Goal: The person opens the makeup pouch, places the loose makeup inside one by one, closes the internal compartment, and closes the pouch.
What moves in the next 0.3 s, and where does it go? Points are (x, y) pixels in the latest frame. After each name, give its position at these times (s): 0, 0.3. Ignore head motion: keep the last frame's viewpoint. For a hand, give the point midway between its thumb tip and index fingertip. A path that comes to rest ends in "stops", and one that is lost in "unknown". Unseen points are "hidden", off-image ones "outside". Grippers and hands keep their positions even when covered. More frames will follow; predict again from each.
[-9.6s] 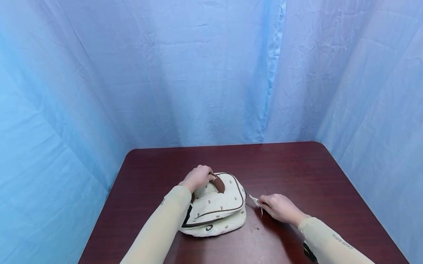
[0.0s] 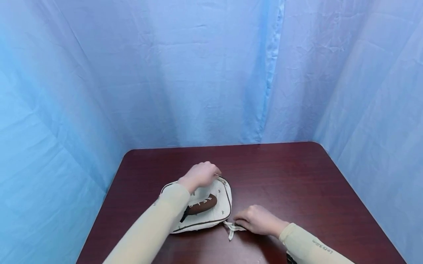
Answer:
left hand: (219, 176) (193, 180)
right hand: (236, 221) (241, 200)

